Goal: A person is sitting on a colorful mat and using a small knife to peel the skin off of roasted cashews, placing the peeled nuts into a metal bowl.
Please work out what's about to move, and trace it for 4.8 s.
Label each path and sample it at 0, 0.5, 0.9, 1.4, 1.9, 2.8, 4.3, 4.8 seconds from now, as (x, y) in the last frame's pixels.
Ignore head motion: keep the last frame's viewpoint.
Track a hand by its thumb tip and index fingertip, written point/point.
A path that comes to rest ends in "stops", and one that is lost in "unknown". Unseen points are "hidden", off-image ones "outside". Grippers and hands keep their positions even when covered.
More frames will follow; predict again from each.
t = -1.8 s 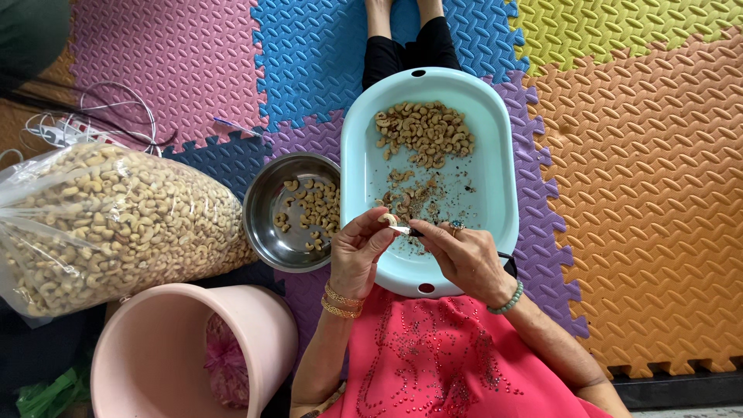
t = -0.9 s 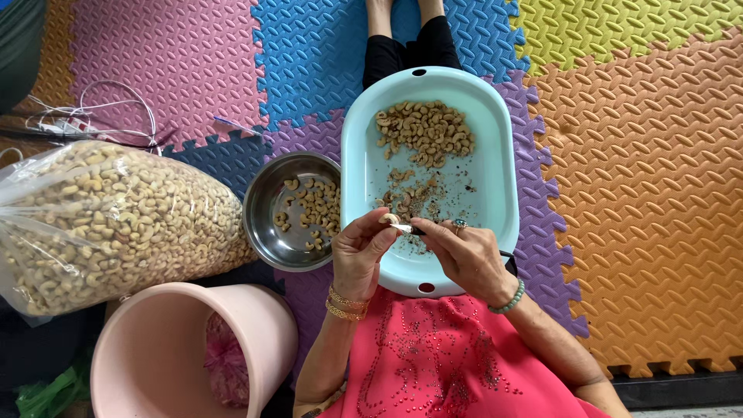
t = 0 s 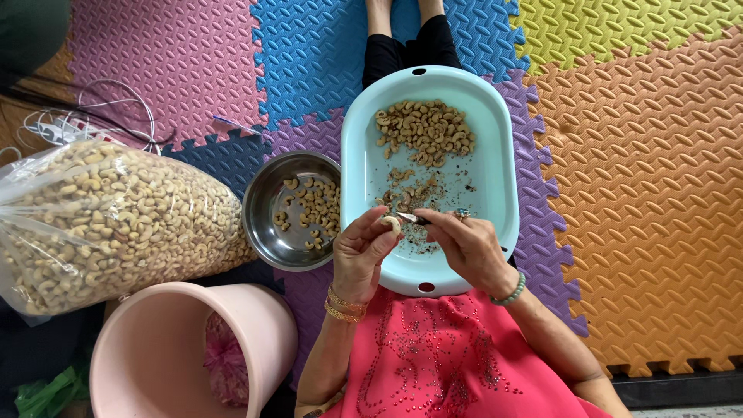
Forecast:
cashew nut: (392, 223) (391, 217) (392, 216) (398, 226) (392, 219) (392, 228) (406, 217) (402, 215)

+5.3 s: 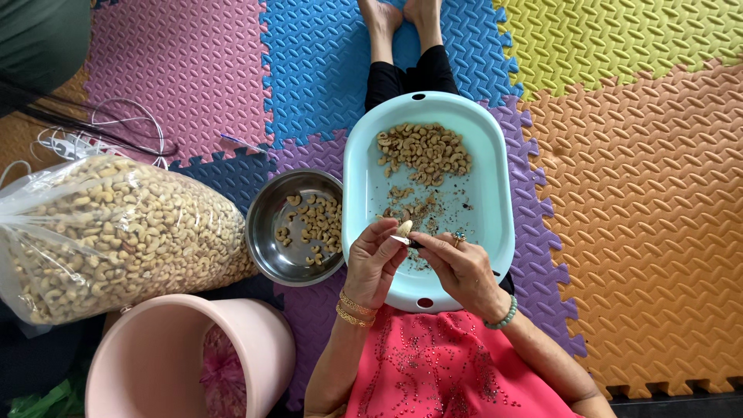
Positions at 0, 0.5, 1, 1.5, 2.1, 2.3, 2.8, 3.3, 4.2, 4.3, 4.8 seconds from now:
small black-handled knife: (414, 244) (432, 236) (429, 241) (426, 242) (425, 244) (424, 245) (425, 236) (426, 245) (425, 244) (425, 243) (427, 237)
cashew nut: (404, 229) (416, 233) (402, 229) (402, 230) (403, 231) (403, 232) (411, 244) (405, 233) (402, 232) (402, 232) (409, 242)
left hand: (396, 238)/(395, 223) (412, 242)/(412, 219) (401, 238)/(399, 217) (403, 241)/(398, 218) (405, 243)/(400, 221) (404, 243)/(399, 221) (411, 251)/(407, 230) (407, 246)/(400, 225) (404, 246)/(398, 227) (404, 247)/(397, 227) (410, 252)/(404, 234)
right hand: (426, 250)/(414, 237) (424, 238)/(420, 225) (443, 246)/(432, 234) (442, 247)/(429, 236) (441, 249)/(429, 237) (441, 249)/(427, 236) (439, 241)/(427, 231) (441, 251)/(430, 239) (441, 249)/(428, 237) (440, 248)/(428, 236) (439, 240)/(428, 229)

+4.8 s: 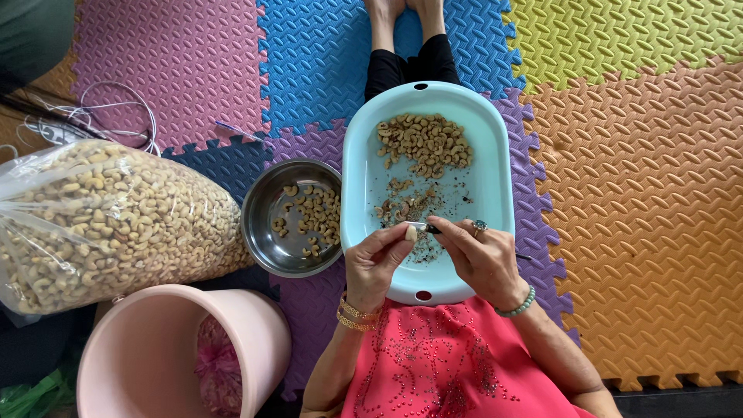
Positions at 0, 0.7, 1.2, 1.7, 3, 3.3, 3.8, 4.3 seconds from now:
left hand: (412, 244)/(406, 225) (404, 239)/(398, 220) (406, 243)/(398, 221) (402, 240)/(394, 222) (401, 240)/(388, 225) (399, 239)/(388, 230) (399, 240)/(388, 235) (400, 241)/(388, 241)

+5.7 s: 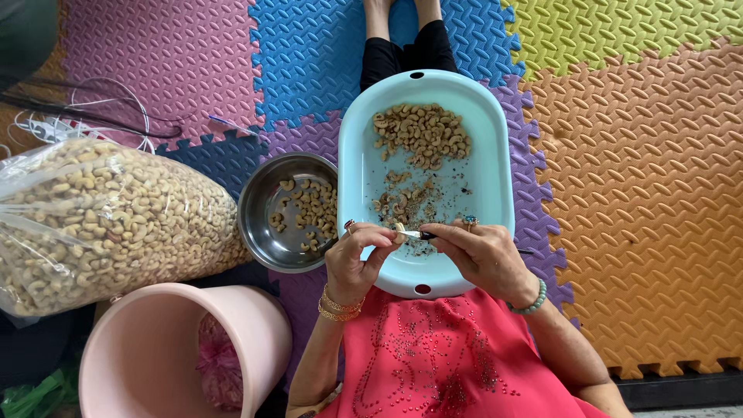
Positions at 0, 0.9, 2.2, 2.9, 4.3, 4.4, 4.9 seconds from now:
left hand: (396, 243)/(389, 246) (399, 246)/(392, 252) (400, 236)/(398, 220) (395, 229)/(396, 216) stops

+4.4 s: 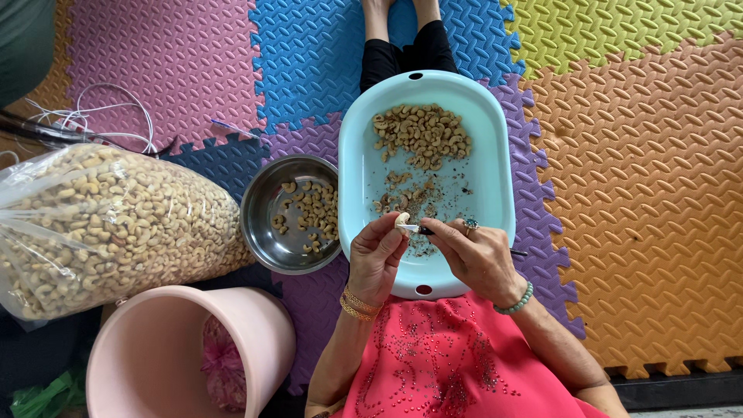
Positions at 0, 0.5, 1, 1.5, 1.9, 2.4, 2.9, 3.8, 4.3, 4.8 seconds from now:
small black-handled knife: (424, 231) (422, 231) (417, 227) (421, 229) (420, 232) (418, 230) (422, 231) (419, 228) (412, 226) (409, 226)
cashew nut: (402, 219) (400, 219) (395, 218) (396, 218) (399, 218) (397, 218) (397, 219) (398, 217) (390, 215) (387, 214)
right hand: (436, 233)/(425, 220) (434, 234)/(423, 223) (432, 233)/(419, 221) (435, 233)/(422, 223) (434, 235)/(422, 225) (431, 233)/(420, 222) (435, 235)/(425, 225) (430, 233)/(420, 220) (425, 231)/(415, 221) (420, 232)/(411, 221)

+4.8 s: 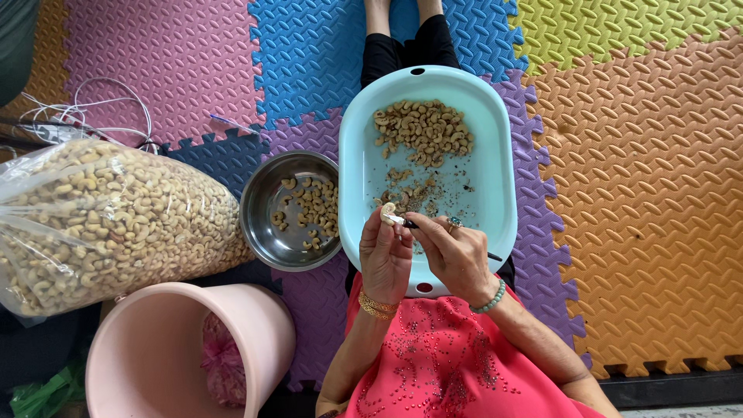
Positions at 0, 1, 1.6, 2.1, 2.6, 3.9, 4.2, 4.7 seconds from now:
cashew nut: (388, 211) (390, 213) (392, 218) (401, 219) (394, 215) stops

